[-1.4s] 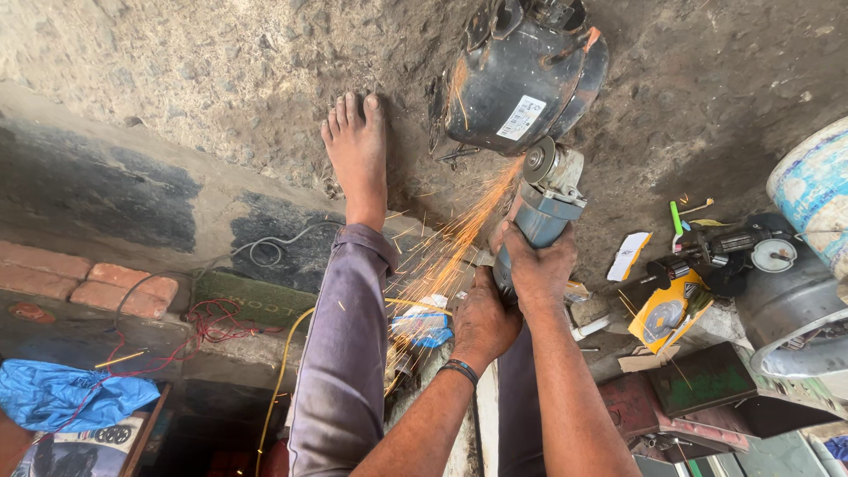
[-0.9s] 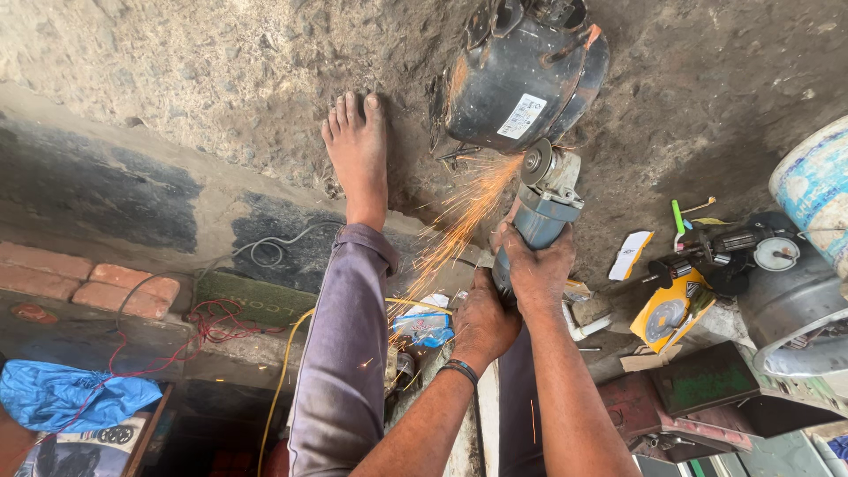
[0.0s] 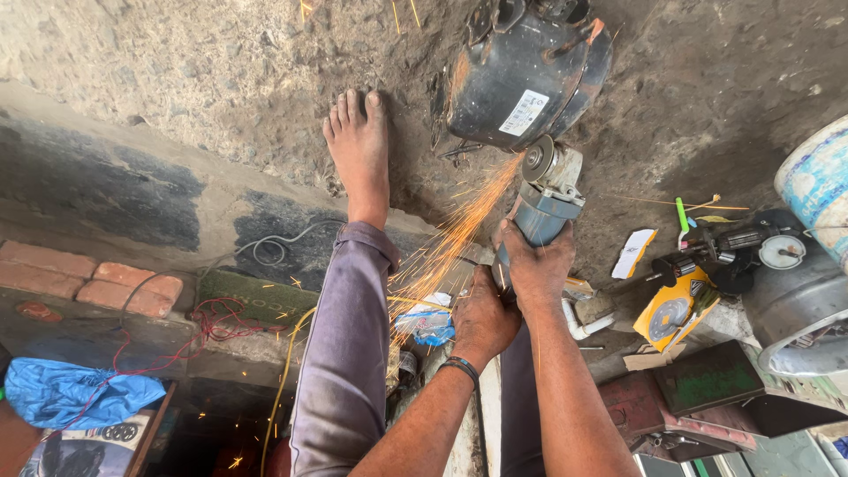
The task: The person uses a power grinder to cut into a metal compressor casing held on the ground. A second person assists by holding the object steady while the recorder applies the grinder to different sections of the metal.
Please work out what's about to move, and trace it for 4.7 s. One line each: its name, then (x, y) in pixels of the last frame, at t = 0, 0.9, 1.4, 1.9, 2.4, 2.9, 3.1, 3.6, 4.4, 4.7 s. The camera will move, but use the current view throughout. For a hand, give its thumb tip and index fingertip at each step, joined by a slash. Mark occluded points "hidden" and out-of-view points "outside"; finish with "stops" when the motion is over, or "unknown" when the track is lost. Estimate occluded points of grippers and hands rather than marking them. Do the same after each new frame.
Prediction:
left hand: (521, 303)/(489, 278) (523, 303)/(487, 279) (520, 304)/(486, 282) (518, 305)/(484, 282) (516, 303)/(476, 273) (516, 300)/(479, 276) (515, 302)/(480, 280) (513, 300)/(480, 277) (512, 301)/(478, 277) (510, 301)/(471, 269)

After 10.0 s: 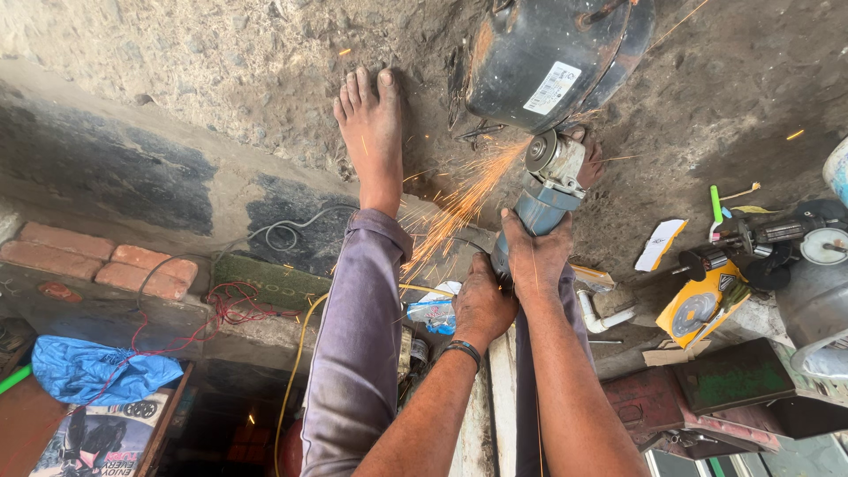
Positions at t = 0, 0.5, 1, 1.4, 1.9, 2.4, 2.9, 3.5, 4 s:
left hand: (520, 290)/(486, 265) (515, 289)/(483, 262) (514, 288)/(484, 261) (513, 287)/(484, 262) (514, 283)/(482, 257) (508, 279)/(480, 251) (505, 276)/(475, 247) (505, 273)/(471, 242) (504, 269)/(475, 241)

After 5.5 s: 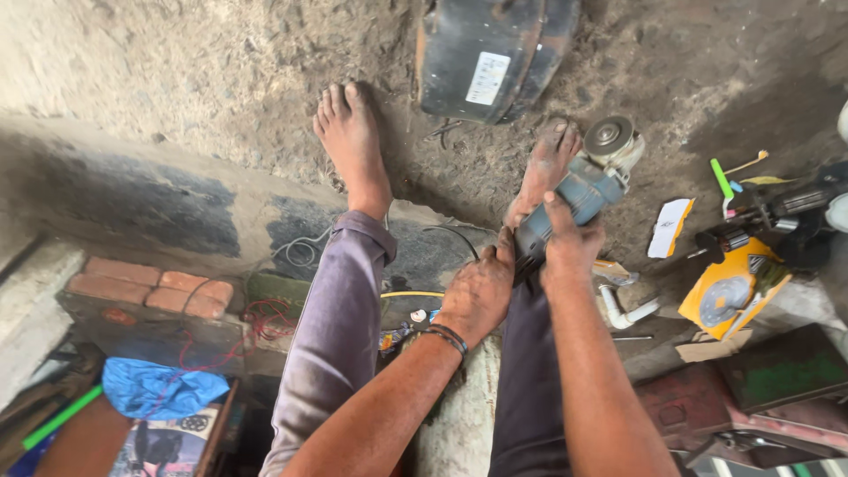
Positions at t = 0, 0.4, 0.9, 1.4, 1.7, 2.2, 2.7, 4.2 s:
blue-grey angle grinder: (580, 192) (631, 126) (632, 90) (625, 99) stops
black metal compressor casing: (494, 48) (494, 48) (494, 48) (494, 48) (499, 41) (479, 26) (397, 19) (416, 15)
left hand: (494, 276)/(497, 229) (581, 220)/(554, 167) (567, 186)/(546, 148) (425, 3)/(407, 0) outside outside (302, 21)/(319, 10) (321, 38)/(306, 6)
right hand: (549, 200)/(569, 187) (601, 132)/(612, 121) (585, 103)/(619, 121) (598, 129)/(611, 152) (465, 187)/(477, 194) (428, 178)/(429, 176) (410, 151)/(426, 123) (403, 115)/(426, 108)

